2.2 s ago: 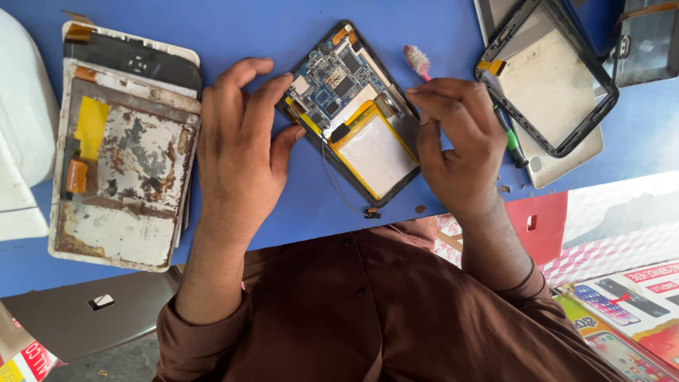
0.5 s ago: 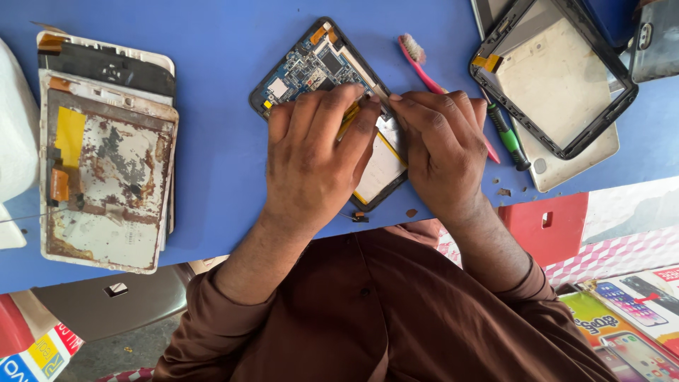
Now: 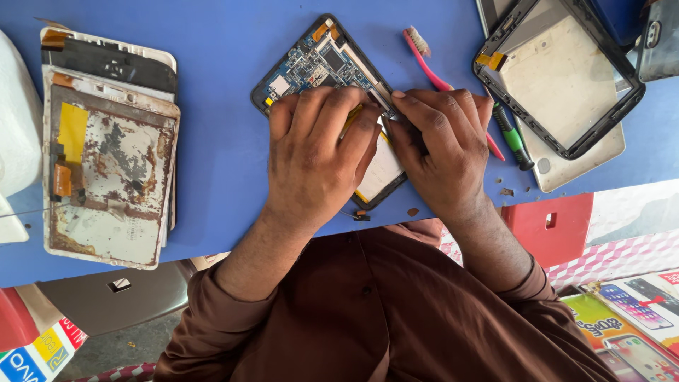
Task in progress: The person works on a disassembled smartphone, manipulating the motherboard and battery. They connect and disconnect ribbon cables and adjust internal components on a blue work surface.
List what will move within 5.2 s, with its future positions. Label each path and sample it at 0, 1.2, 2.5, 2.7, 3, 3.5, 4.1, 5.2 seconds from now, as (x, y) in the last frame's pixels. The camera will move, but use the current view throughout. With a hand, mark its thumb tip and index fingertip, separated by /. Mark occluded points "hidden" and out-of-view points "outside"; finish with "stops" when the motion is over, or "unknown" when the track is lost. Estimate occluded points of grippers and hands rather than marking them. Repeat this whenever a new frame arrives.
left hand: (378, 118)/(370, 109) (381, 123)/(371, 125) (381, 122)/(374, 117) (381, 124)/(375, 110) (382, 120)/(374, 114) (378, 116)/(375, 100) (377, 105)/(370, 92) (383, 123)/(372, 105)
right hand: (390, 120)/(400, 95) (393, 116)/(414, 90) (395, 116)/(413, 88) (394, 115)/(412, 86) (393, 114)/(410, 84) (396, 122)/(413, 83) (416, 127)/(410, 87) (405, 120)/(407, 90)

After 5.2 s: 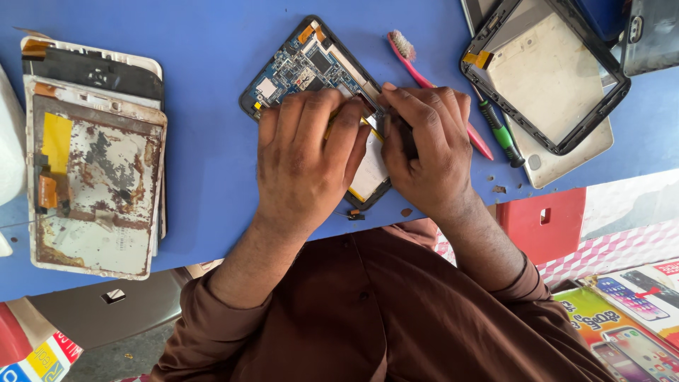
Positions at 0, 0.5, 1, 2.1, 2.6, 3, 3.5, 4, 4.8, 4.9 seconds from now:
left hand: (369, 122)/(357, 104) (363, 123)/(359, 108) (366, 122)/(360, 108) (373, 127)/(363, 108) (367, 127)/(360, 110) (374, 130)/(355, 124) (363, 122)/(358, 113) (354, 119)/(355, 110) (356, 121)/(357, 106) (357, 118)/(359, 105)
right hand: (392, 117)/(390, 87) (379, 125)/(385, 104) (379, 121)/(385, 106) (381, 124)/(384, 105) (381, 121)/(385, 102) (381, 124)/(385, 105) (376, 121)/(383, 105) (380, 118)/(384, 105) (376, 113)/(384, 110) (375, 114)/(384, 111)

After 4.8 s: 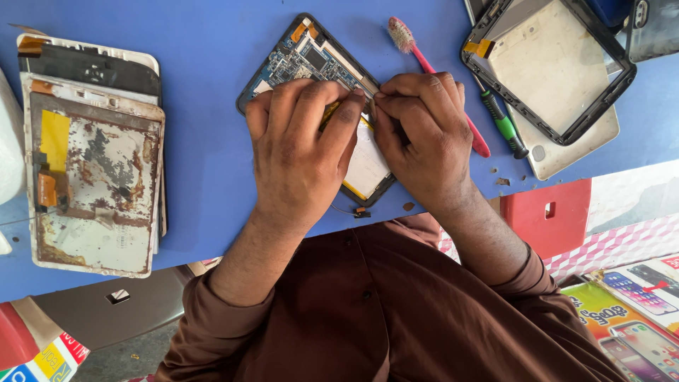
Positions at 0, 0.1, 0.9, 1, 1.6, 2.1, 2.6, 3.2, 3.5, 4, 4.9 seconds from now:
left hand: (355, 115)/(356, 100) (355, 112)/(358, 98) (353, 110)/(352, 108) (352, 111)/(352, 102) (361, 110)/(362, 83) (356, 113)/(355, 102) (364, 112)/(361, 99) (368, 113)/(362, 105) (366, 114)/(362, 105) (365, 115)/(360, 108) (363, 109)/(358, 96)
right hand: (375, 107)/(383, 103) (374, 108)/(383, 104) (373, 101)/(386, 106) (373, 100)/(386, 105) (375, 103)/(382, 97) (380, 102)/(387, 96) (378, 103)/(389, 97) (379, 103)/(388, 98) (379, 103)/(387, 98) (377, 109)/(386, 101) (406, 121)/(385, 102)

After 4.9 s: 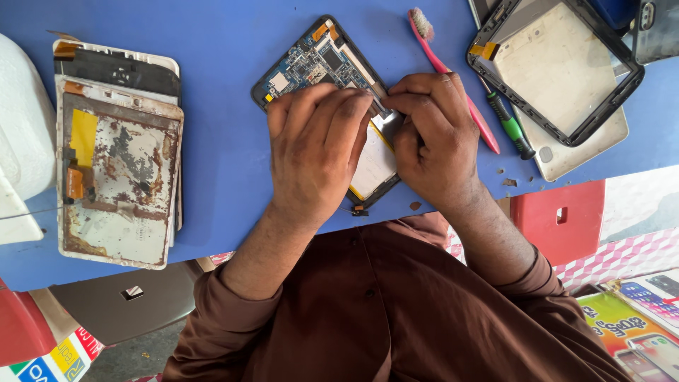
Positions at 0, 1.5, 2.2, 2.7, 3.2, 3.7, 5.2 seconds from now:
left hand: (371, 109)/(367, 96) (369, 122)/(359, 105) (374, 123)/(359, 105) (372, 120)/(362, 101) (378, 123)/(362, 96) stops
right hand: (413, 121)/(393, 102) (413, 121)/(393, 103) (411, 122)/(386, 101) (423, 121)/(395, 98) (422, 122)/(394, 99) (417, 120)/(390, 97) (383, 126)/(375, 100)

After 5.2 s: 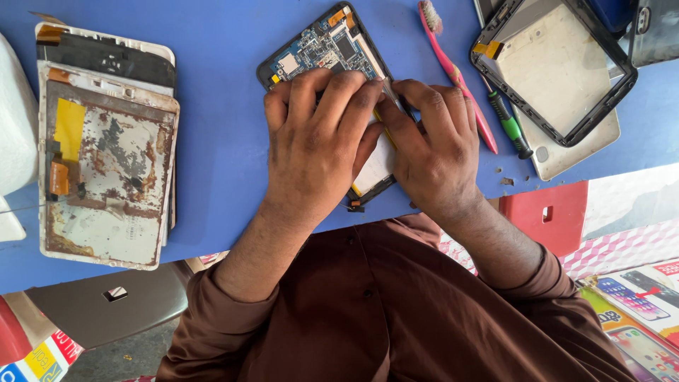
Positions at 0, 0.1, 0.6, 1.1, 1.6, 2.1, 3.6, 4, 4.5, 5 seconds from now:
left hand: (387, 120)/(374, 84) (390, 119)/(375, 85) (381, 117)/(370, 90) (375, 107)/(368, 95) (371, 115)/(366, 77) (342, 103)/(342, 71) (371, 109)/(363, 107) (374, 115)/(370, 107) (351, 148)/(337, 127) (310, 154)/(265, 113)
right hand: (388, 122)/(383, 95) (403, 117)/(386, 95) (417, 123)/(395, 110) (414, 123)/(394, 110) (421, 137)/(398, 112) (408, 122)/(382, 93) (410, 109)/(393, 102) (396, 109)/(393, 113) (440, 124)/(429, 101) (342, 174)/(399, 91)

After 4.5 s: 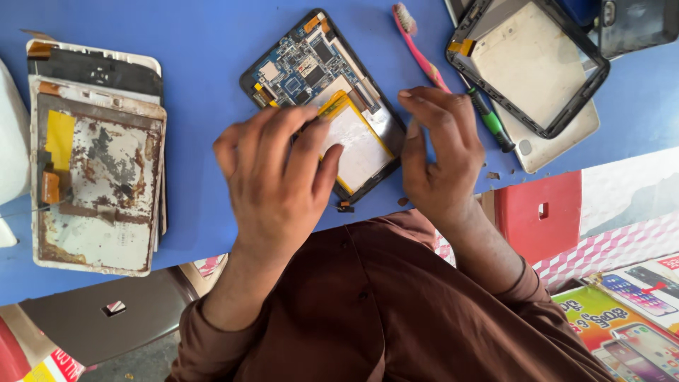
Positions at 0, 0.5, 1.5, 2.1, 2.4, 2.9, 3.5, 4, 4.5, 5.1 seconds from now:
opened smartphone with exposed motherboard and battery: (327, 106) (318, 116) (320, 119) (321, 119) (323, 116) (322, 114) (319, 115) (322, 116) (326, 112) (321, 101)
left hand: (335, 147)/(320, 126) (296, 154)/(249, 113) (313, 159)/(265, 110) (318, 150)/(279, 112) (320, 150)/(278, 107) (315, 146)/(269, 97) (288, 134)/(248, 88) (278, 132)/(247, 98) (269, 103)/(248, 72) (268, 92)/(255, 87)
right hand: (421, 122)/(408, 100) (328, 174)/(379, 90) (347, 154)/(373, 103) (333, 174)/(369, 100) (336, 170)/(384, 101) (398, 136)/(389, 91) (404, 126)/(380, 95) (365, 95)/(352, 60) (299, 95)/(279, 62) (298, 91)/(283, 65)

